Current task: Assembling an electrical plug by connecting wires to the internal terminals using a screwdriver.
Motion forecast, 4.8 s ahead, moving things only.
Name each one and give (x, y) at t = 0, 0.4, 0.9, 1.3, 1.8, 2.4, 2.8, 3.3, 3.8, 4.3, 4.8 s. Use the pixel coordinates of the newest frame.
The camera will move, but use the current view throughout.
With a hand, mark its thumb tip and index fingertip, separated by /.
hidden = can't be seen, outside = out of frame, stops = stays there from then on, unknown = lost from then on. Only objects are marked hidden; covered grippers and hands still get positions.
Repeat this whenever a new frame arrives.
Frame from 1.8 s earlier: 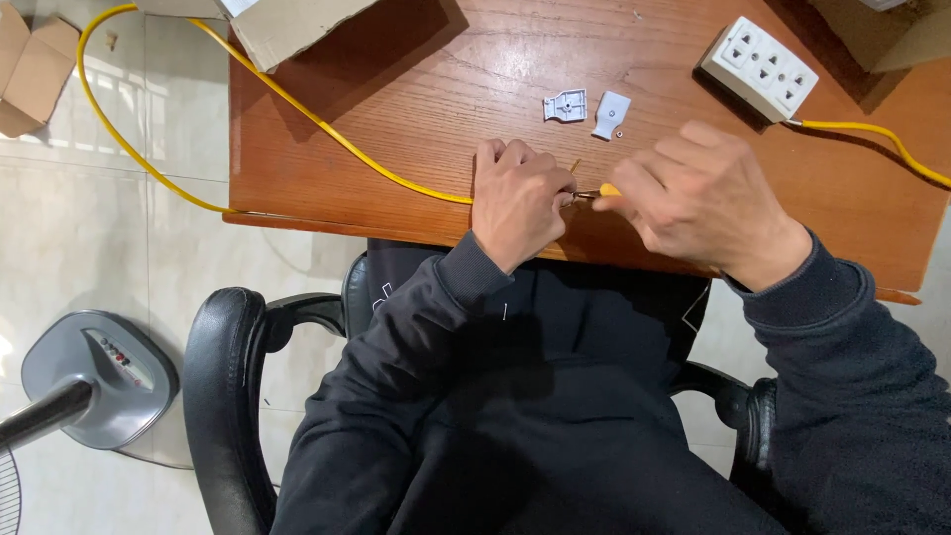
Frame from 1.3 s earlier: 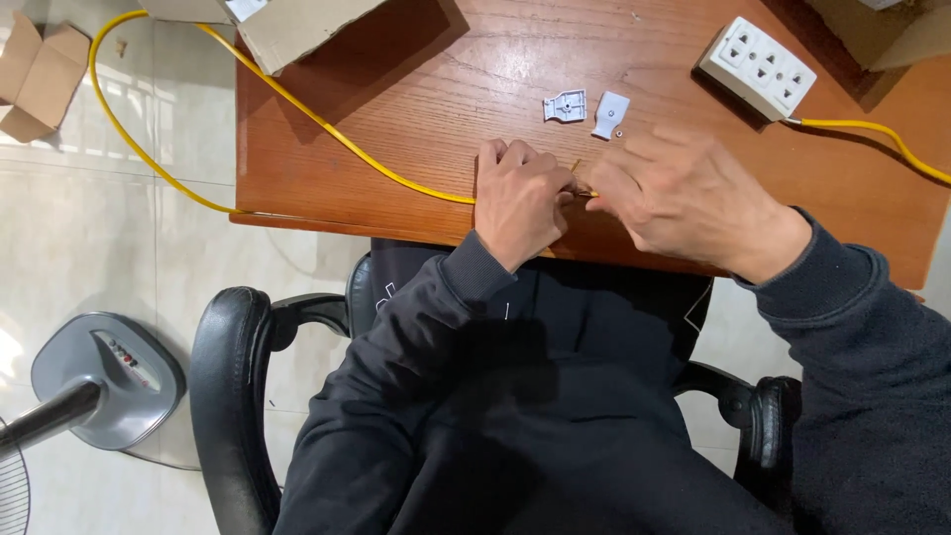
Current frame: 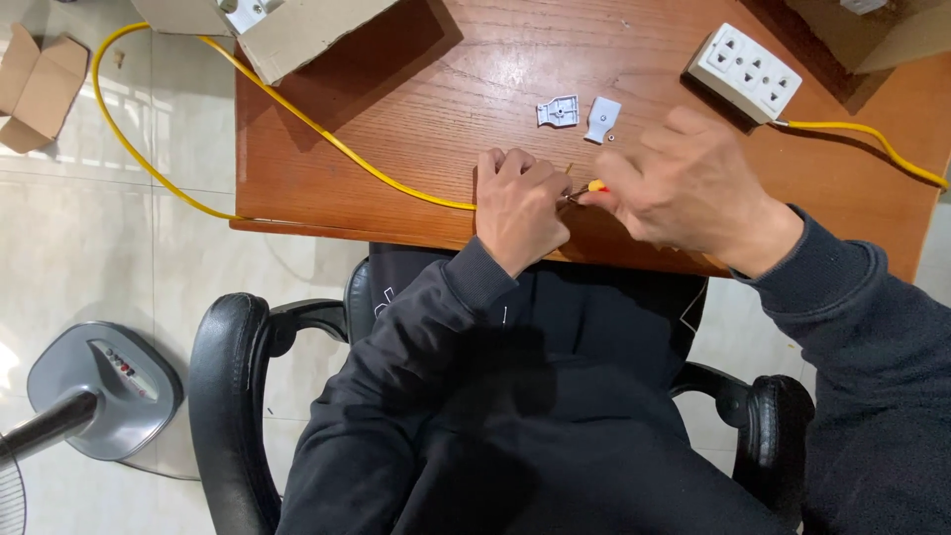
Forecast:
yellow and red screwdriver: (597, 186) (598, 189) (604, 197) (593, 203) (660, 181) (619, 213) (626, 206) (622, 214) (625, 174) (641, 158) (641, 158)
brass plug pin: (569, 201) (570, 204) (569, 205) (568, 208) (569, 208) (567, 202) (571, 202) (564, 202) (546, 190) (571, 153) (576, 112)
brass plug pin: (568, 169) (568, 169) (568, 169) (568, 169) (568, 169) (568, 169) (568, 169) (568, 169) (568, 169) (587, 99) (600, 64)
left hand: (545, 198)/(561, 195) (548, 200)/(559, 196) (549, 199)/(558, 197) (545, 211)/(562, 194) (555, 199)/(564, 195) (563, 199)/(563, 190) (552, 197)/(559, 196) (551, 191)/(550, 193) (543, 175)/(544, 166) (556, 136)/(552, 119) (553, 114)/(552, 111)
right hand: (576, 188)/(635, 184) (576, 193)/(643, 192) (572, 206)/(644, 198) (581, 204)/(622, 198) (641, 188)/(653, 173) (572, 208)/(586, 203) (600, 192)/(600, 210) (588, 200)/(594, 204) (582, 195)/(592, 164) (578, 152)/(581, 152) (581, 120)/(582, 98)

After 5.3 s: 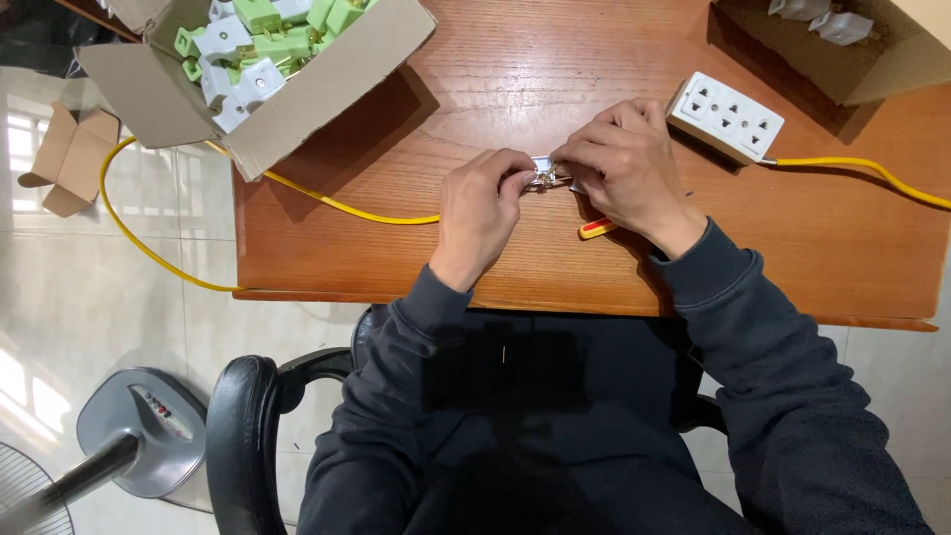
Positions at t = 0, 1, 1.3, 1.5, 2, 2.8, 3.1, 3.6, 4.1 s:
yellow and red screwdriver: (612, 223) (612, 223) (612, 223) (612, 223) (612, 223) (612, 223) (612, 223) (616, 231) (579, 197)
brass plug pin: (550, 180) (527, 239) stops
brass plug pin: (541, 178) (528, 196) (526, 194) (523, 190) (519, 200) (519, 216) (500, 223) (494, 220) (482, 228)
left hand: (530, 174)/(535, 169) (518, 200)/(523, 204) (516, 195)/(522, 206) (525, 196)/(528, 199) (528, 211)/(525, 200) (536, 226)/(527, 193) (534, 215)/(534, 199) (531, 213)/(531, 193) (528, 215)/(529, 193)
right hand: (561, 154)/(559, 158) (554, 178)/(560, 186) (553, 177)/(559, 188) (556, 173)/(562, 186) (554, 179)/(562, 194) (549, 194)/(562, 214) (540, 193)/(542, 205) (632, 238)/(629, 227) (579, 197)/(599, 152)

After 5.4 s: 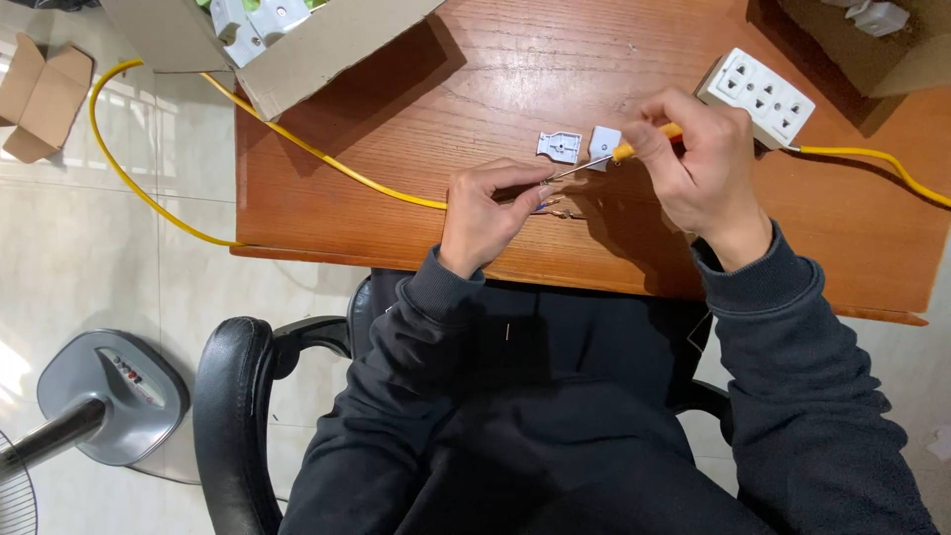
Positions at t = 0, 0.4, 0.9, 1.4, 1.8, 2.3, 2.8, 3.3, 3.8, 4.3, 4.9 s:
yellow and red screwdriver: (627, 150) (625, 157) (626, 157) (596, 202) (589, 209) (588, 209) (591, 209) (594, 214) (583, 206) (619, 203) (635, 209)
brass plug pin: (547, 181) (546, 184) (546, 185) (551, 187) (552, 189) (549, 185) (550, 187) (550, 189) (546, 188) (573, 188) (592, 194)
left hand: (552, 188)/(554, 169) (551, 188)/(556, 174) (551, 192)/(555, 176) (556, 194)/(560, 172) (558, 194)/(560, 176) (559, 196)/(551, 175) (564, 198)/(555, 186) (546, 190)/(537, 175) (541, 190)/(525, 169) (538, 187)/(540, 171) (545, 200)/(547, 198)
right hand: (626, 120)/(627, 128) (628, 133)/(610, 124) (616, 155)/(618, 109) (562, 187)/(563, 190) (578, 186)/(574, 201) (581, 182)/(568, 198) (562, 180)/(544, 195) (556, 186)/(551, 182) (543, 190)/(541, 180) (568, 189)/(572, 185) (594, 190)/(596, 193)

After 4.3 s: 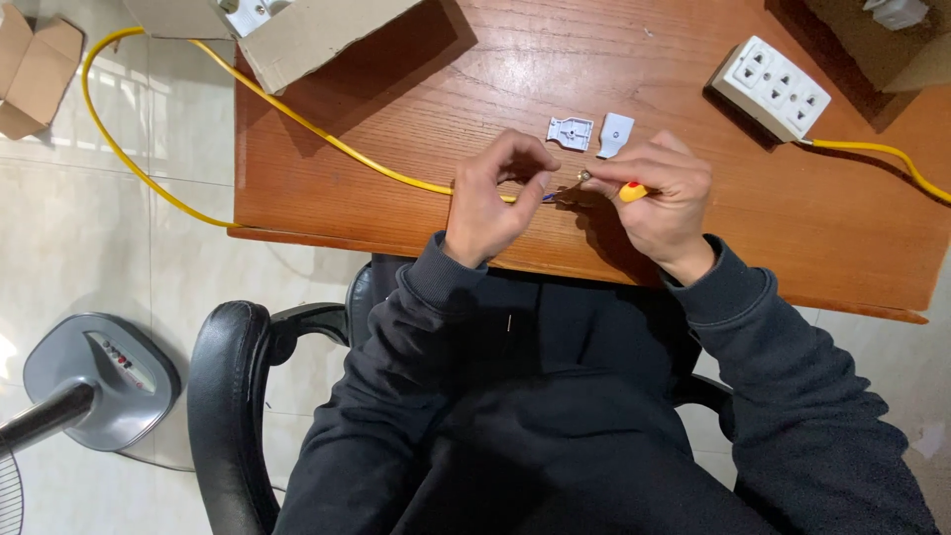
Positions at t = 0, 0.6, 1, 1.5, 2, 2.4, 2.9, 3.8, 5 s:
yellow and red screwdriver: (636, 190) (646, 199) (637, 198) (637, 197) (636, 201) (635, 201) (632, 202) (627, 209) (626, 209)
brass plug pin: (584, 175) (602, 183) (594, 182) (592, 181) (592, 184) (588, 184) (586, 184) (583, 186) (580, 191)
left hand: (548, 174)/(551, 158) (554, 188)/(555, 186) (559, 187)/(553, 179) (548, 183)/(540, 183) (553, 181)/(552, 182) (570, 186)/(566, 184) (571, 188)/(576, 187) (569, 190)/(572, 191) (579, 195)/(581, 183)
right hand: (579, 176)/(584, 173) (605, 179)/(606, 182) (608, 176)/(601, 187) (602, 176)/(596, 180) (604, 175)/(594, 182) (598, 178)/(593, 187) (593, 180)/(591, 191) (599, 178)/(593, 190) (574, 204)/(593, 198)

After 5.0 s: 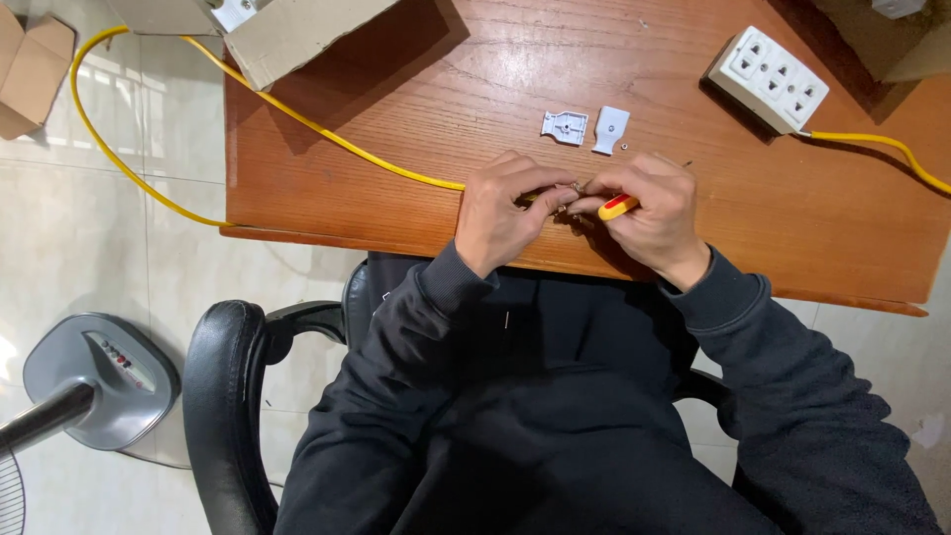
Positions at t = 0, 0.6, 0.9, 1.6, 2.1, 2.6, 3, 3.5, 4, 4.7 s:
yellow and red screwdriver: (621, 205) (707, 208) (678, 172) (664, 171) (660, 176) (659, 176) (654, 181) (664, 172) (605, 190) (601, 197)
left hand: (574, 191)/(575, 179) (573, 192)/(572, 187) (575, 194)/(576, 181) (567, 191)/(568, 182) (558, 186)/(563, 181) (554, 186)/(561, 182) stops
right hand: (569, 200)/(588, 193) (705, 221)/(666, 204) (683, 159)/(680, 161) (646, 168)/(663, 165) (668, 157)/(660, 158) (656, 171)/(649, 172) (652, 180)/(640, 177) (659, 172)/(645, 161) (562, 189)/(562, 183) (556, 187)/(563, 177)

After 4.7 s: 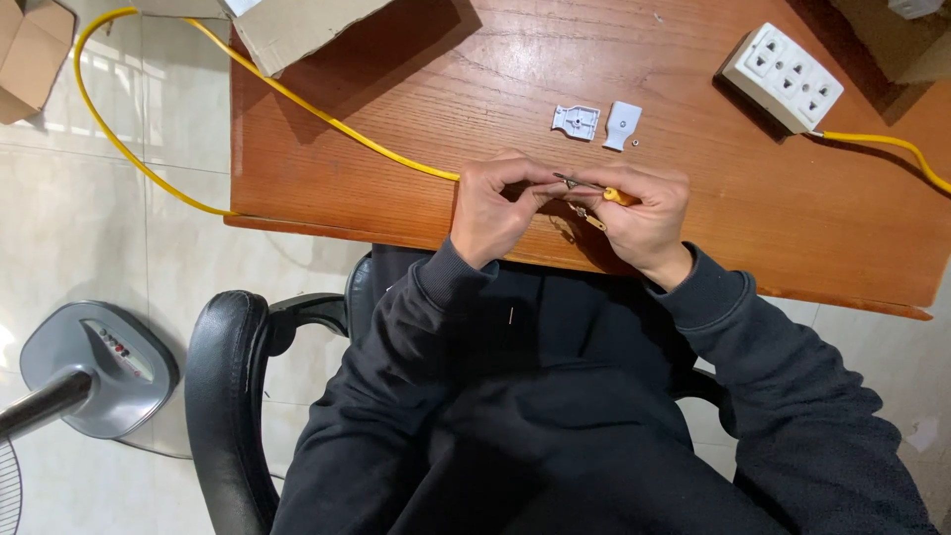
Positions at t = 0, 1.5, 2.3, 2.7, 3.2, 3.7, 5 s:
yellow and red screwdriver: (611, 193) (609, 189) (607, 190) (606, 194) (617, 187) (659, 191) (610, 182)
left hand: (560, 182)/(564, 174) (551, 185)/(553, 191) (538, 180)/(566, 170) (555, 179)/(569, 177) (545, 182)/(559, 181) (552, 176)/(565, 177) (553, 174)/(549, 180)
right hand: (566, 183)/(573, 172) (587, 173)/(577, 179) (582, 177)/(576, 182) (580, 176)/(574, 191) (586, 184)/(586, 176) (655, 195)/(652, 191) (613, 177)/(605, 179)

